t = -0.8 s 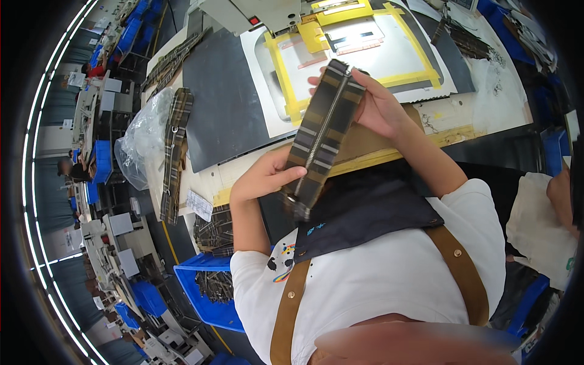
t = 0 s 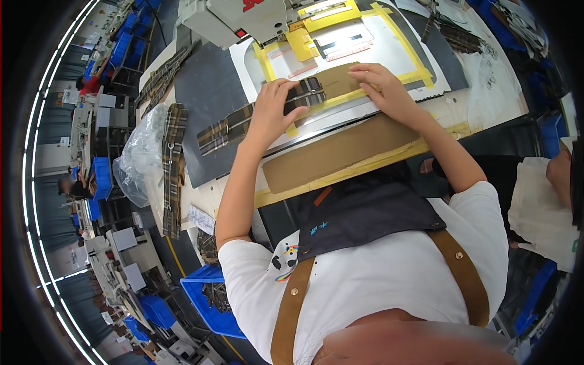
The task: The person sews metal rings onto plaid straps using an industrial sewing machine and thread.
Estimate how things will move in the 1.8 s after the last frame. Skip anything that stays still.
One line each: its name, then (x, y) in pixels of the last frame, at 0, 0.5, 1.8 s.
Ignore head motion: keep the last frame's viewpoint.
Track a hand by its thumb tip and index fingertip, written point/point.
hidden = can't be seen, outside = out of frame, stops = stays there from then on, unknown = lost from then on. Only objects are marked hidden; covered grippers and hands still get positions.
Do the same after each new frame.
left hand: (305, 107)/(294, 84) (313, 97)/(310, 91) (292, 103)/(289, 102)
right hand: (366, 83)/(355, 70) (321, 84)/(320, 76) (317, 88)/(321, 86)

